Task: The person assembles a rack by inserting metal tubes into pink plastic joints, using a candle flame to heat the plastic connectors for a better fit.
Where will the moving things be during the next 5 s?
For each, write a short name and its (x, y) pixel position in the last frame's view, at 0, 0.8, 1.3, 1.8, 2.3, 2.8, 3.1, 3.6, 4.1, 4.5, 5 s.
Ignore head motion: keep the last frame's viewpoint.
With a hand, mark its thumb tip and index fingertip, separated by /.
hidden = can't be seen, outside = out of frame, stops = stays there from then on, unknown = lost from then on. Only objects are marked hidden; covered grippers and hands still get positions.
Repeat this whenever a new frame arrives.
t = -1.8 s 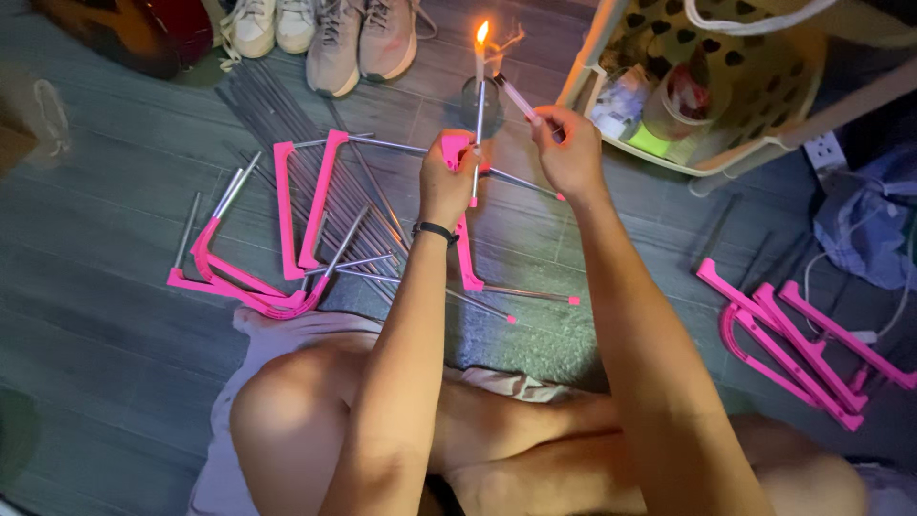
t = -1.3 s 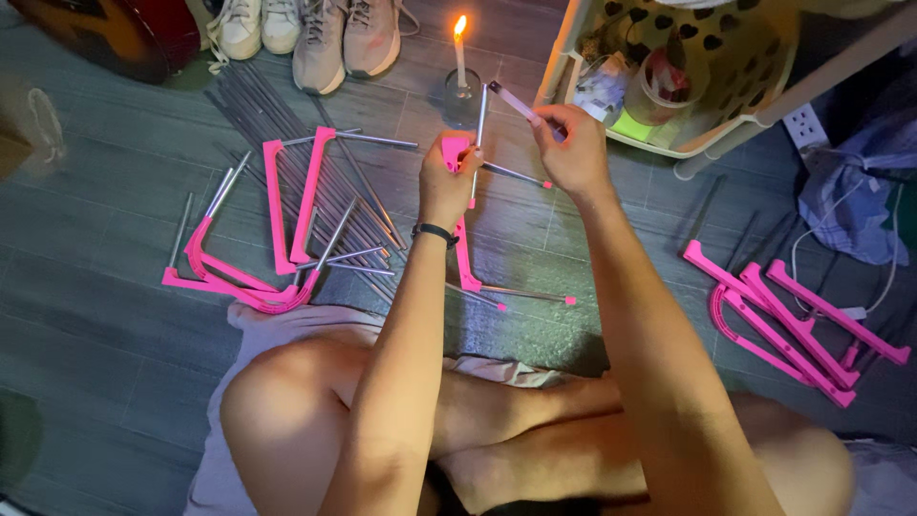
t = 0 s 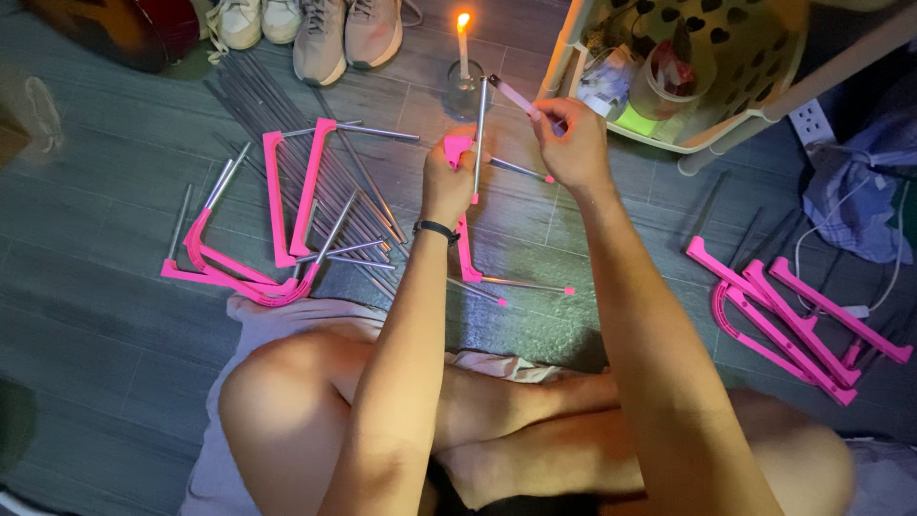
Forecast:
glue stick with burnt tip: (517, 99) (517, 100) (518, 97) (521, 99) (524, 134) (543, 144) (562, 148) (561, 158) (579, 183) (570, 180) (569, 183)
pink plastic rack bracket: (464, 236) (472, 234) (475, 230) (475, 230) (479, 247) (486, 256) (488, 263) (481, 246) (456, 260) (450, 265) (496, 174)
short metal tube with pink cap: (480, 138) (482, 140) (483, 138) (483, 138) (497, 163) (505, 171) (511, 176) (538, 155) (535, 186) stops
left hand: (474, 147)/(480, 133) (479, 148)/(490, 136) (478, 145)/(493, 134) (477, 147)/(491, 135) (494, 172)/(498, 162) (504, 182)/(505, 167) (509, 188)/(509, 176) (479, 177)/(474, 174) (481, 180)/(483, 174) (482, 181)/(485, 171) (486, 181)/(487, 161)
right hand: (532, 112)/(535, 109) (532, 114)/(533, 110) (535, 113)/(535, 108) (535, 116)/(534, 114) (543, 144)/(531, 145) (561, 157)/(549, 157) (535, 164)/(532, 165) (544, 178)/(539, 170) (553, 201)/(549, 195) (546, 199)/(543, 199) (549, 200)/(548, 202)

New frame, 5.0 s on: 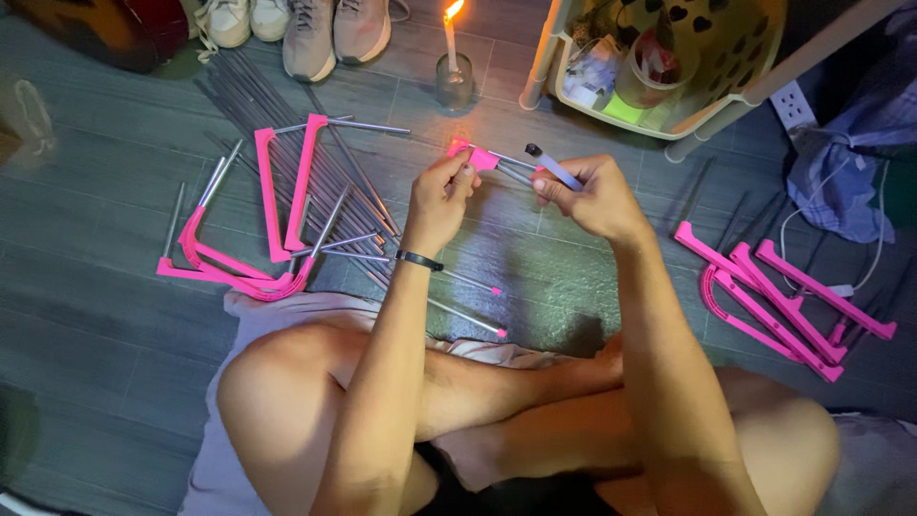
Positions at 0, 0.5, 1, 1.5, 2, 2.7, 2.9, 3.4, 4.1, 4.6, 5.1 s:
glue stick with burnt tip: (555, 168) (553, 164) (559, 163) (566, 169) (581, 171) (581, 170) (578, 166) (567, 165) (633, 166) (637, 190) (601, 199)
pink plastic rack bracket: (483, 161) (486, 162) (490, 165) (466, 155) (479, 163) (481, 167) (450, 265) (449, 275) (561, 252) (581, 252) (564, 273)
short metal tube with pink cap: (517, 176) (517, 176) (520, 178) (511, 172) (518, 178) (518, 179) (519, 177) (520, 169) (633, 160) (656, 176) (628, 201)
left hand: (472, 168)/(474, 148) (474, 169)/(476, 151) (479, 171)/(481, 159) (456, 161)/(461, 166) (468, 168)/(471, 155) (471, 168)/(476, 181) (473, 170)/(482, 166) (469, 166)/(473, 168) (571, 155)/(580, 167) (594, 169)/(592, 176) (538, 180)/(537, 181)
right hand: (535, 185)/(534, 187) (534, 185)/(533, 183) (534, 186)/(534, 186) (541, 189)/(540, 187) (546, 187)/(545, 187) (548, 191)/(546, 188) (548, 187)/(547, 184) (558, 180)/(568, 166) (625, 193)/(616, 196) (626, 209)/(619, 214) (590, 210)/(584, 220)

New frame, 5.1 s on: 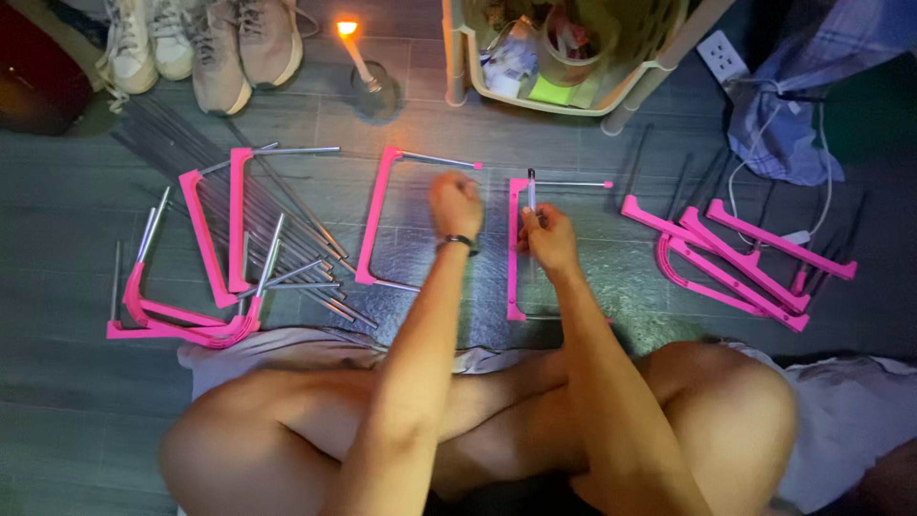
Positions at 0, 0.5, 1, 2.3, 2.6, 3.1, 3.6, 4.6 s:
glue stick with burnt tip: (532, 193) (477, 172) (410, 132) (382, 171) (384, 171) (405, 158) (397, 165) (479, 154)
pink plastic rack bracket: (375, 214) (372, 180) (362, 198) (352, 177) (366, 178) (358, 174) (312, 303) (220, 267)
short metal tube with pink cap: (440, 159) (440, 159) (399, 148) (383, 177) (389, 179) (392, 181) (389, 185) (453, 175)
left hand: (470, 183)/(469, 184) (376, 207)/(368, 187) (372, 223)/(356, 198) (350, 179)/(354, 173) (355, 171)/(356, 176) (355, 177)/(362, 177) (354, 174)/(355, 173) (243, 172)/(253, 179)
right hand: (522, 206)/(520, 216) (473, 191)/(474, 201) (402, 162)/(405, 140) (386, 188)/(389, 179) (389, 189)/(399, 182) (388, 188)/(401, 198) (385, 193)/(410, 203) (446, 171)/(453, 187)

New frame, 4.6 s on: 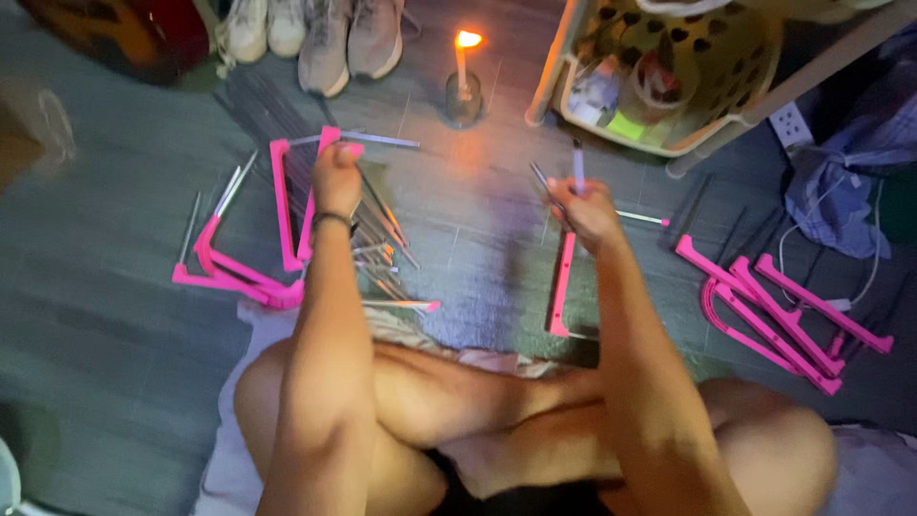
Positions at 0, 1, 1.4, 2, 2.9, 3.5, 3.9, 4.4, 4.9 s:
glue stick with burnt tip: (579, 168) (496, 117) (493, 87) (486, 71) stops
pink plastic rack bracket: (309, 226) (444, 261) (442, 241) (437, 222) stops
short metal tube with pink cap: (545, 183) (466, 143) (458, 126) (453, 98) (453, 98) (454, 100) stops
left hand: (349, 145)/(353, 153) (470, 175)/(466, 170) (463, 151)/(456, 145) (458, 127)/(453, 122) stops
right hand: (544, 177)/(545, 194) (485, 138)/(482, 141) (482, 116)/(479, 105) (479, 94)/(483, 97) (474, 95)/(479, 96) (480, 95)/(480, 100) (477, 95)/(476, 98) (483, 94)/(475, 96) (486, 91)/(472, 98)

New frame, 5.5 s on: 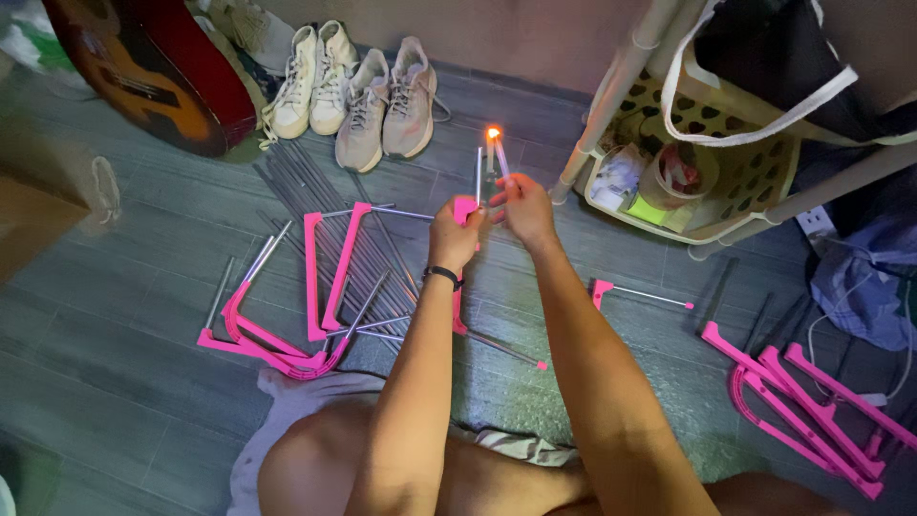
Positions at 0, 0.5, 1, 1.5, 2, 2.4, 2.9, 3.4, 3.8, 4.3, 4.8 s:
glue stick with burnt tip: (503, 161) (506, 162) (505, 165) (506, 161) (510, 159) (521, 181) (524, 206) stops
pink plastic rack bracket: (457, 301) (456, 301) (457, 303) (457, 303) (458, 306) (461, 319) (464, 339) stops
short metal tube with pink cap: (479, 186) (478, 187) (480, 187) (479, 188) (481, 192) (488, 200) (494, 221) (494, 224) stops
left hand: (482, 210)/(477, 205) (481, 209)/(478, 205) (482, 212)/(478, 208) (481, 212)/(478, 208) (483, 215)/(478, 211) (489, 229)/(483, 223) (495, 248)/(489, 242) (495, 250)/(489, 248) (492, 250)/(490, 241) (485, 249)/(492, 241) (486, 249)/(498, 239)
right hand: (505, 176)/(495, 180) (504, 179)/(497, 183) (503, 176)/(498, 179) (507, 179)/(499, 179) (512, 176)/(505, 180) (533, 200)/(532, 194) (540, 224)/(539, 218) stops

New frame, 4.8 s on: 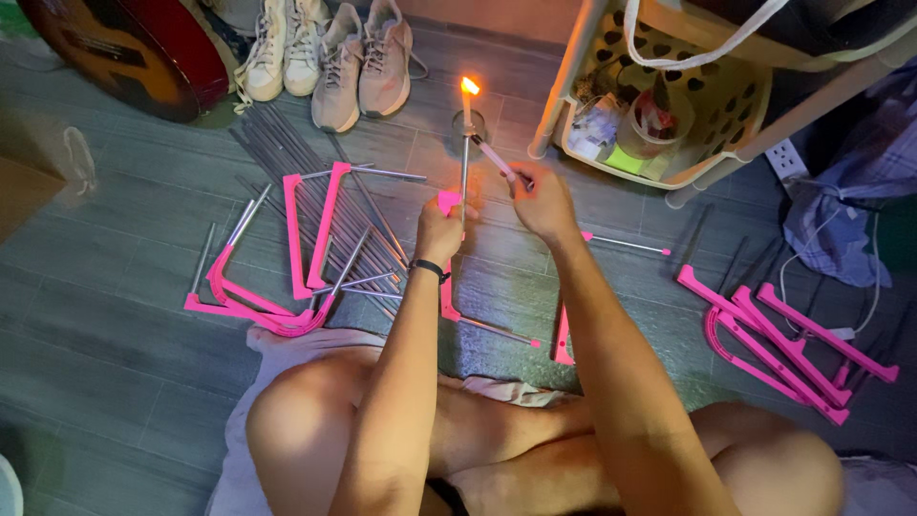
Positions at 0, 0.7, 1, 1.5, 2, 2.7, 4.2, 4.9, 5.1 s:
glue stick with burnt tip: (494, 158) (505, 155) (508, 161) (529, 178) (516, 194) (515, 193) (515, 196) (510, 191) (505, 198)
pink plastic rack bracket: (447, 285) (450, 281) (461, 281) (451, 269) (438, 271) (458, 193) (470, 205) (462, 205) (481, 211)
short metal tube with pink cap: (464, 182) (467, 185) (478, 192) (498, 179) (488, 195) (489, 204) (490, 212) (485, 211) (494, 215)
left hand: (461, 201)/(472, 191) (462, 204)/(475, 193) (474, 207)/(488, 204) (453, 199)/(445, 200) (451, 191)/(448, 188) (453, 197)/(452, 193) (458, 203)/(455, 204) (459, 196)/(459, 202) (471, 203)/(472, 209)
right hand: (510, 177)/(507, 172) (513, 174)/(509, 175) (482, 180)/(482, 182) (501, 195)/(504, 189) (499, 208)/(498, 207) (503, 215)/(505, 216) (499, 218)/(502, 221) stops

